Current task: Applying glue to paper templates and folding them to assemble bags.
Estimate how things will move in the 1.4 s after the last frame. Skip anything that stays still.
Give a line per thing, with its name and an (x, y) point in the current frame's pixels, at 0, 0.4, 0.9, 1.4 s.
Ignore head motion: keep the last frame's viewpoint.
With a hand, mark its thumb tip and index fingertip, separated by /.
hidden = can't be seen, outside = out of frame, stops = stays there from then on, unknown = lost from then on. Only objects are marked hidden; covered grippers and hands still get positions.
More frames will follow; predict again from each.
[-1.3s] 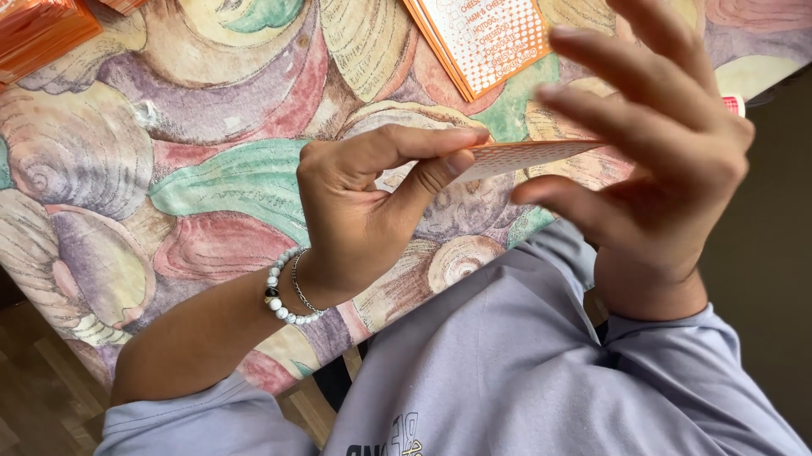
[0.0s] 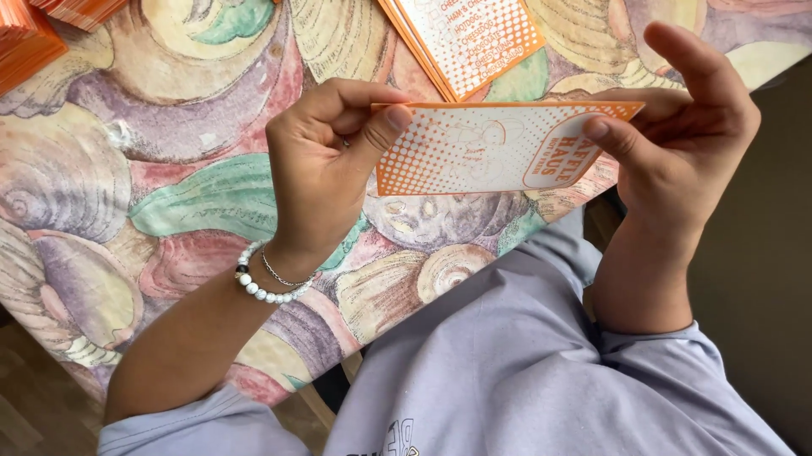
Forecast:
right hand: (590, 129)/(663, 35) (591, 110)/(660, 33) (591, 110)/(644, 37) (586, 106)/(633, 37)

